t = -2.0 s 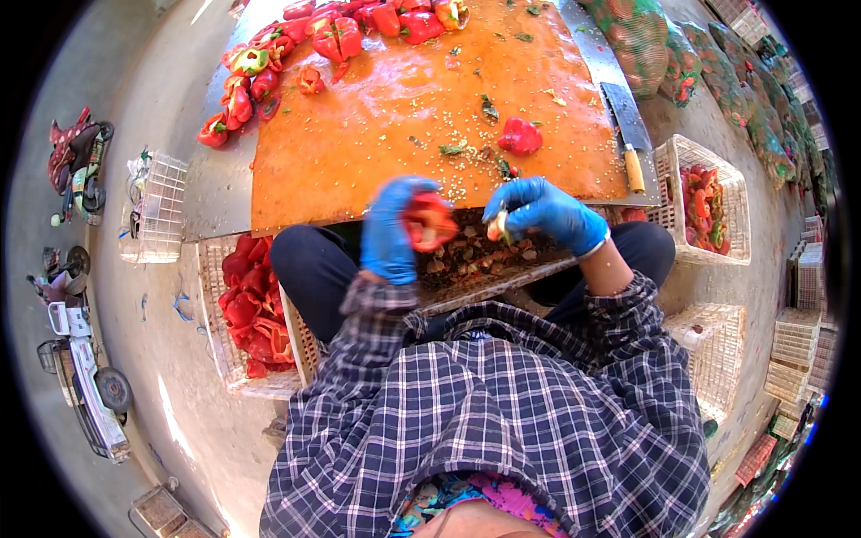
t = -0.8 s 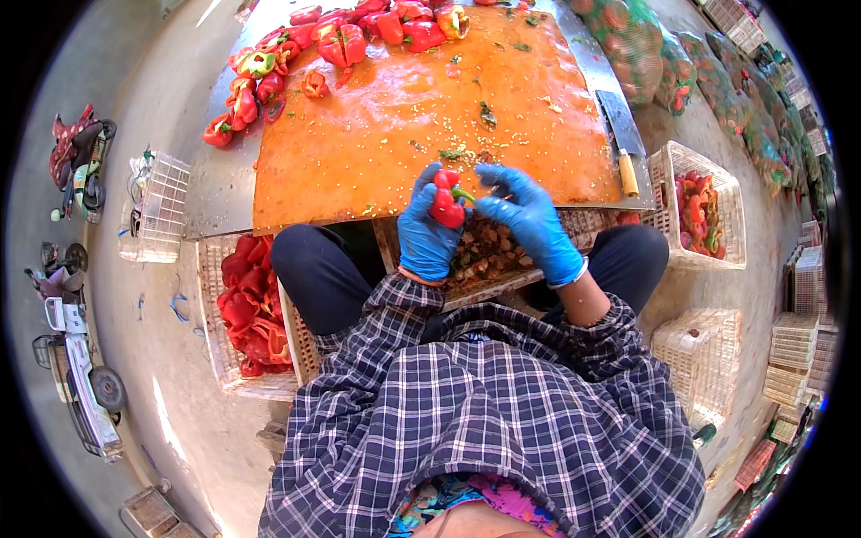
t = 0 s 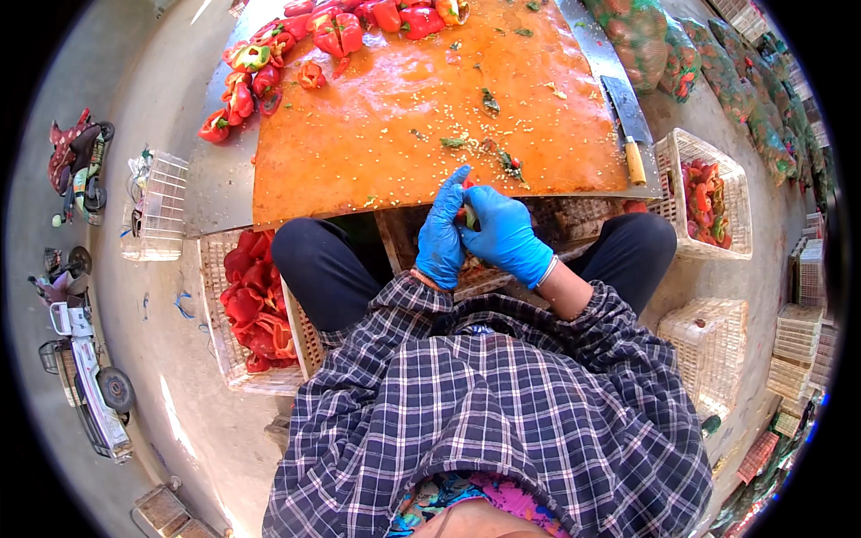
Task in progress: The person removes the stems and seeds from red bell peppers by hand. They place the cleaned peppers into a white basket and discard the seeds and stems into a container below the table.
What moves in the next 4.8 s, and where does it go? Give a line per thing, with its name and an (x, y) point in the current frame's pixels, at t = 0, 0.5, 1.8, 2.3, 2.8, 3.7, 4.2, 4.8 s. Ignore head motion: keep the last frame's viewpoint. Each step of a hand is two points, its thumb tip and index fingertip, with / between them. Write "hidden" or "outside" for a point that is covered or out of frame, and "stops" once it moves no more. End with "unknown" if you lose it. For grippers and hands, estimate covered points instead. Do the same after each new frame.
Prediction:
green pepper stem with core: (470, 215) (494, 203) hidden hidden hidden hidden hidden hidden
small red pepper scrap: hidden hidden outside (519, 2) (505, 23) hidden hidden hidden
dark red and green pepper scrap: hidden hidden hidden hidden hidden hidden (531, 16) (513, 127)
left hand: (451, 186)/(463, 170) (457, 188)/(464, 167) (274, 290)/(266, 296) (204, 268)/(195, 264) (354, 87)/(351, 66) (404, 127)/(411, 116) stops
right hand: (461, 223)/(462, 197) (478, 203)/(473, 198) (547, 61)/(548, 52) outside (513, 18)/(504, 12) outside (537, 28)/(519, 22) outside

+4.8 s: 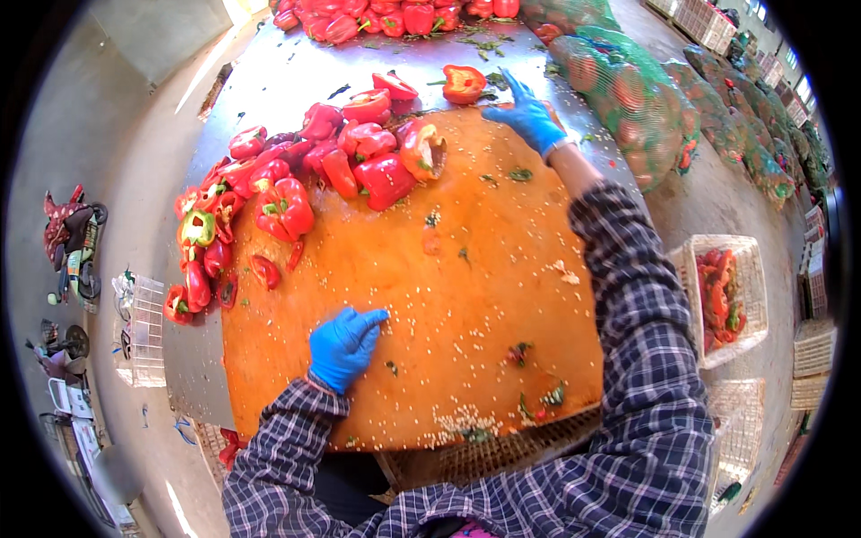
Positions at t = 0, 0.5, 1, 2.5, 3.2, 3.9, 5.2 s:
red bell pepper half: (463, 85) (457, 113) (529, 338) (445, 479) (402, 463) (443, 499) (425, 496)
green pepper stem with core: (439, 83) (483, 178) (532, 314) (451, 457) (494, 467) hidden hidden
left hand: (377, 328)/(381, 316) (379, 325)/(381, 314) (198, 430)/(197, 418) (414, 421)/(428, 405) (349, 422)/(394, 381) (406, 451)/(435, 399) (456, 457)/(389, 409)
right hand: (483, 112)/(501, 71) (476, 127)/(471, 117) (583, 328)/(555, 299) (434, 460)/(445, 412) (473, 452)/(470, 441) (434, 458)/(428, 439) (470, 435)/(467, 386)

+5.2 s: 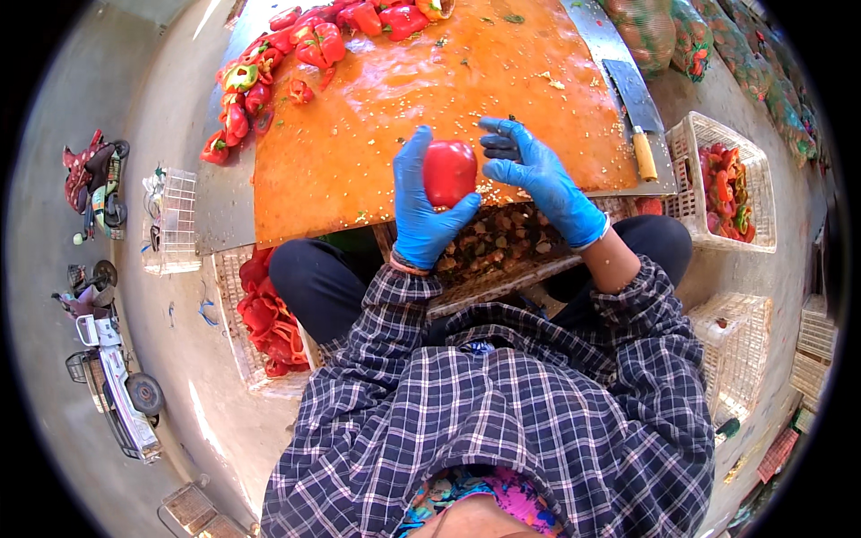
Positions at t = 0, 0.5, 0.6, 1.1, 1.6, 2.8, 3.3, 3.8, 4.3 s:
red bell pepper half: (449, 174) (439, 189) (350, 193) hidden hidden hidden hidden hidden hidden
dark red pepper piece: (262, 120) (262, 120) (262, 120) hidden hidden (280, 127) (468, 229) hidden hidden
left hand: (477, 199)/(423, 135) (471, 206)/(420, 152) (387, 206)/(332, 169) (310, 124)/(287, 105) (290, 102)/(299, 77) (289, 133)/(290, 126) (404, 159)/(396, 121) (256, 303)/(254, 289) (243, 153)/(231, 148)
right hand: (488, 161)/(485, 132) (459, 205)/(448, 152) (483, 189)/(477, 152) (497, 196)/(486, 176) (482, 169)/(472, 152) (338, 93)/(335, 92) (397, 89)/(379, 77) (311, 200)/(295, 178) (368, 163)/(354, 157)

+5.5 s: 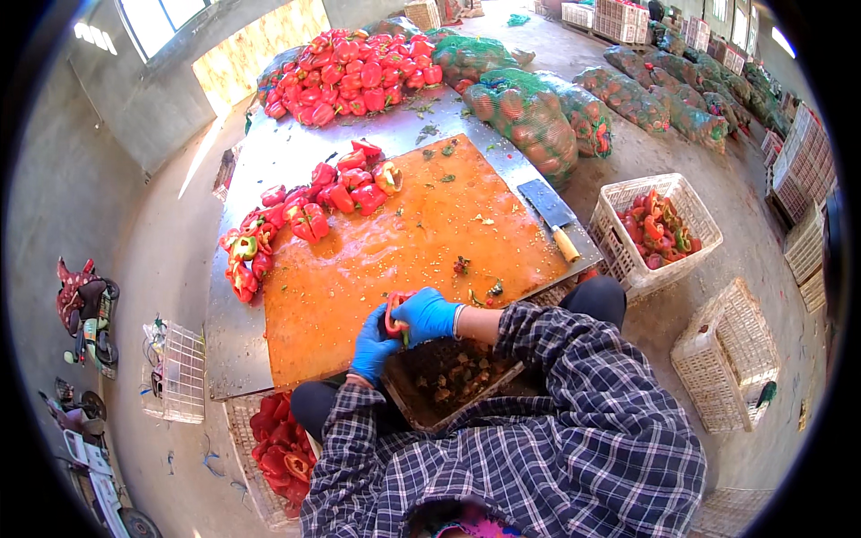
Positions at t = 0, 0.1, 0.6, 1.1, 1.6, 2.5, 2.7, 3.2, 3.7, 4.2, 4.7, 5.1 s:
large red bell pepper half: (396, 315) (392, 315) (408, 325) (415, 328) (392, 320) (396, 333) (398, 334) (396, 328) (395, 322) (375, 291) stops
seedy pepper core with green stem: (404, 334) (400, 322) (417, 328) (421, 333) (450, 295) (413, 332) (415, 332) (415, 323) (432, 308) (448, 295) (462, 310) hidden
small red pepper fragment: hidden hidden hidden hidden hidden hidden hidden hidden hidden (450, 313) (412, 329) hidden
left hand: (402, 337)/(387, 305) (391, 332)/(380, 301) (389, 307)/(392, 299) (385, 309)/(412, 302) (354, 315)/(391, 292) (364, 326)/(393, 302) (369, 326)/(400, 303) (373, 345)/(399, 299) (369, 321)/(388, 291) (447, 319)/(447, 317) (412, 333)/(417, 325) (240, 407)/(236, 401)
right hand: (409, 346)/(402, 320) (400, 342)/(399, 316) (405, 340)/(406, 306) (410, 316)/(400, 320) (432, 311)/(429, 308) (409, 318)/(400, 311) (408, 315)/(402, 311) (397, 337)/(397, 339) (413, 315)/(417, 311) (453, 283)/(443, 282) (456, 326)/(457, 320) (463, 270)/(469, 243)

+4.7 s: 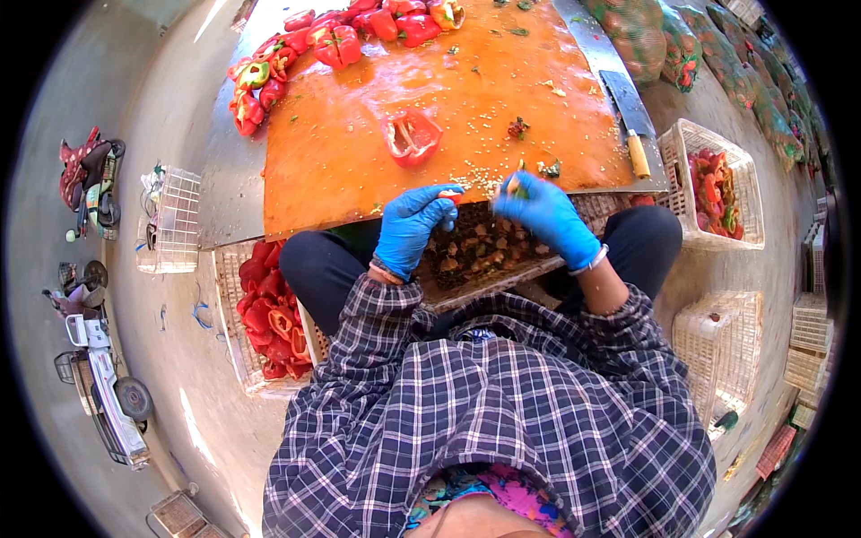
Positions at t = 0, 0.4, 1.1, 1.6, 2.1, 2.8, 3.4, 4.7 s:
large red bell pepper half: (412, 137) (412, 137) (392, 107) (325, 182) (258, 341) hidden hidden hidden
split red bell pepper: (338, 47) (338, 47) (338, 47) (338, 47) (347, 36) (372, 142) (337, 174) (405, 207)
pale seedy pepper core: hidden hidden hidden hidden hidden (382, 138) (332, 173) (399, 194)
left hand: (448, 200)/(456, 191) (224, 265)/(220, 258) (273, 216)/(274, 200) (278, 179)/(300, 156) (232, 325)/(224, 326) (383, 170)/(359, 119) (381, 184)/(285, 139) (370, 178)/(397, 150)
right hand: (503, 205)/(503, 196) (523, 138)/(538, 110) (415, 89)/(407, 84) (331, 198)/(324, 182) (355, 51)/(341, 12) (383, 154)/(368, 111) (418, 134)/(416, 87) (388, 208)/(391, 200)

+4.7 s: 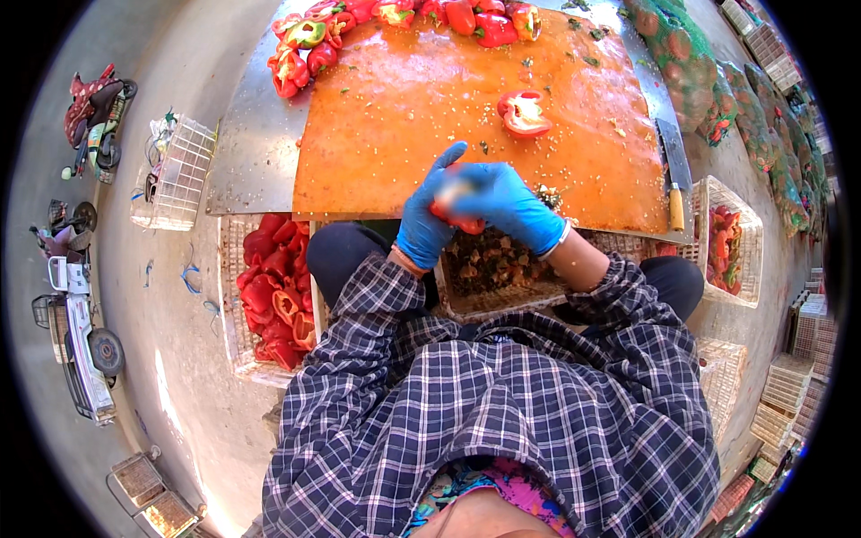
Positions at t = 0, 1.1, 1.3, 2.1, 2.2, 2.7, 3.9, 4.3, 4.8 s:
split red bell pepper: (457, 206) (452, 188) (458, 185) (451, 179) (453, 182) (405, 161) hidden hidden hidden
red pepper half with white core: (523, 114) (523, 114) (523, 114) (523, 114) (523, 114) (523, 114) (499, 162) (490, 208) (471, 209)
pale seedy pepper core: (457, 192) (482, 192) (475, 201) (533, 209) (522, 244) hidden hidden hidden hidden
left hand: (436, 172)/(458, 150) (437, 181)/(456, 137) (450, 189)/(469, 142) (423, 166)/(447, 136) (415, 166)/(447, 137) (407, 149)/(390, 131) (483, 167)/(489, 156) (482, 191)/(496, 173) (454, 186)/(481, 178)
right hand: (446, 204)/(447, 197) (474, 194)/(472, 185) (457, 212)/(456, 201) (507, 228)/(501, 219) (520, 246)/(516, 231) (512, 182)/(506, 168) (514, 186)/(510, 149) (494, 228)/(484, 203) (474, 230)/(477, 201)

